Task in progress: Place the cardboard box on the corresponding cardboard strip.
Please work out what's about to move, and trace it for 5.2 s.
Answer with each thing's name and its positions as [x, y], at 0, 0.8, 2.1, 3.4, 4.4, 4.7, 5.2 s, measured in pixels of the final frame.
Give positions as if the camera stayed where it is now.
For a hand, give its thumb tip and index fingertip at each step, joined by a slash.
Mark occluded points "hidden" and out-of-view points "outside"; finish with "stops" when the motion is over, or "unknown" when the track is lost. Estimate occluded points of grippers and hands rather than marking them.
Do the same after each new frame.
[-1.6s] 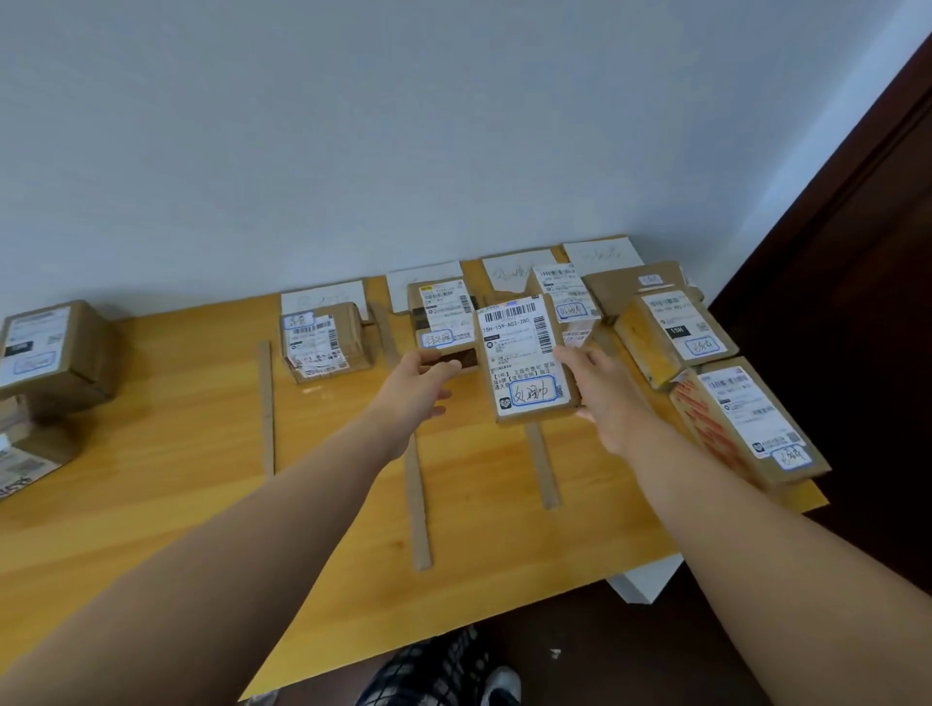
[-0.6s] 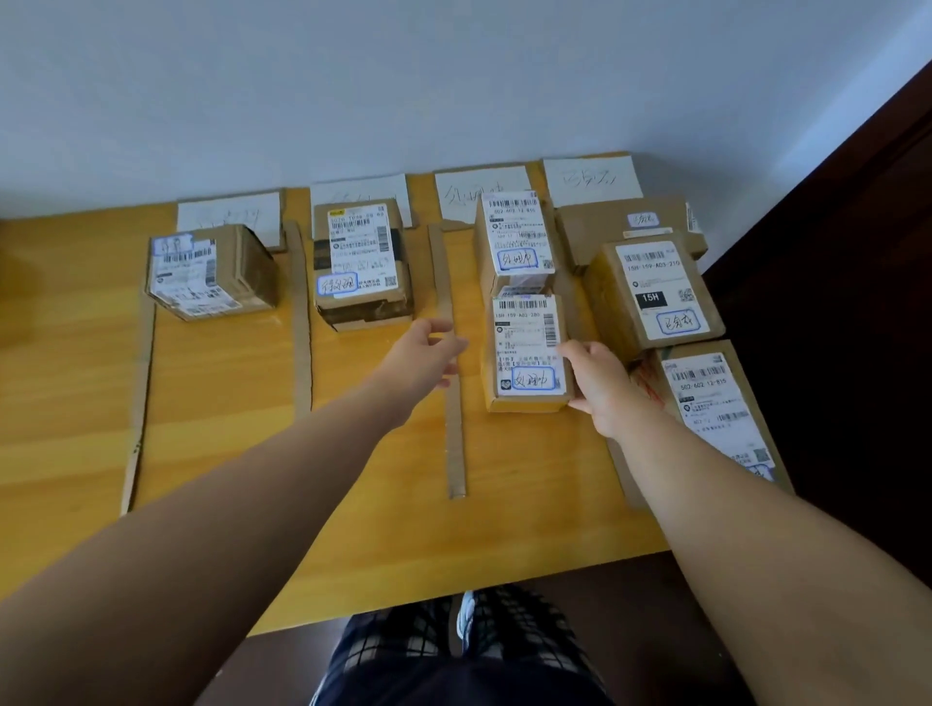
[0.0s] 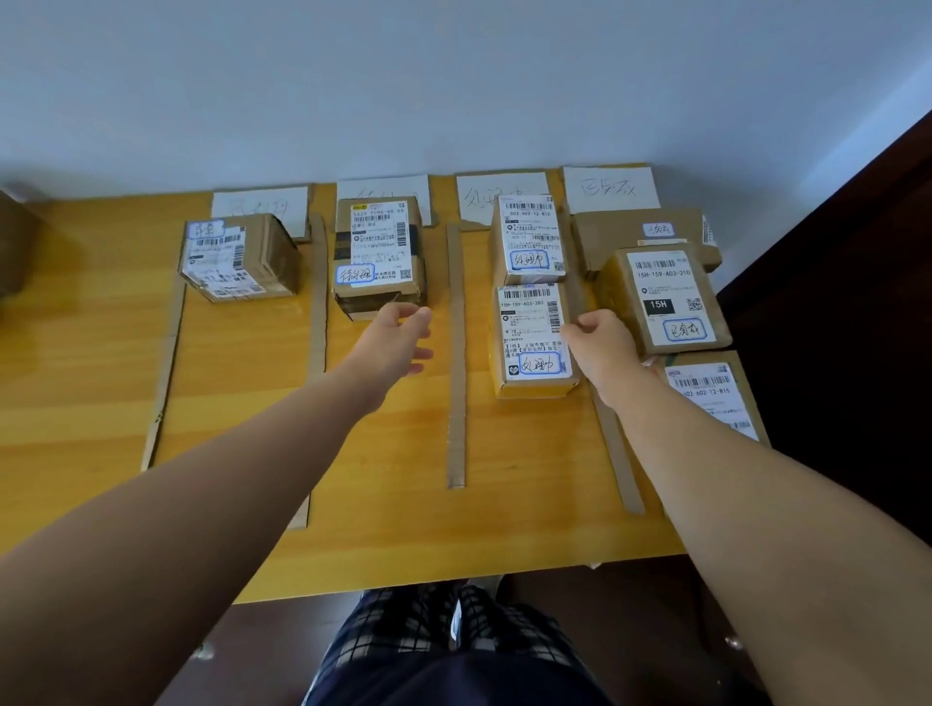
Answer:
small cardboard box with handwritten black digits: outside outside outside outside outside [45, 350] [206, 355]
left hand: [426, 306]/[422, 307] [108, 280]/[132, 275] outside outside outside outside/[15, 317] [102, 320]/[126, 331]
right hand: [567, 325]/[578, 316] [277, 280]/[294, 269] outside/[0, 310] outside outside [42, 324]/[107, 322] [196, 335]/[247, 336]

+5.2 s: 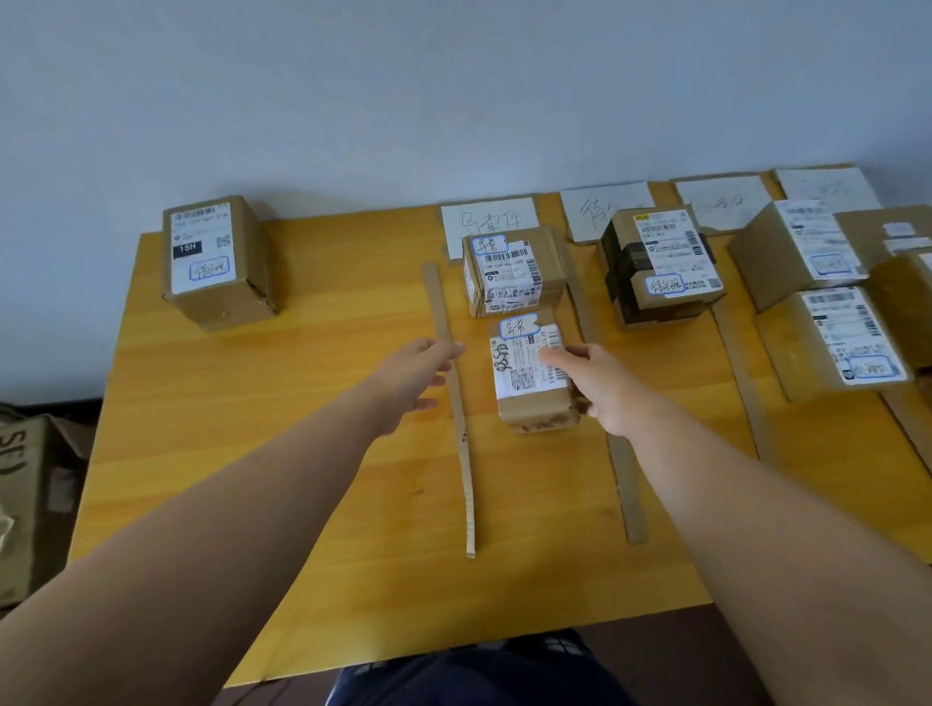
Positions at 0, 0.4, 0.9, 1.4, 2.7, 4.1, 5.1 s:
small cardboard box with handwritten black digits: [532, 373] [531, 350] [528, 342] stops
brown cardboard box with 15H label: [218, 262] [218, 262] [218, 262] [218, 262] [227, 222] [326, 165] [683, 356]
left hand: [460, 342]/[458, 352] [454, 331]/[448, 339] [447, 316]/[441, 317] [307, 288]/[306, 279] [176, 237]/[174, 232] [222, 178]/[245, 151] [638, 354]/[616, 352]
right hand: [536, 353]/[554, 351] [544, 331]/[554, 321] [559, 316]/[569, 306] [424, 288]/[423, 279] [244, 230]/[266, 238] [362, 177]/[393, 172] [749, 341]/[733, 334]

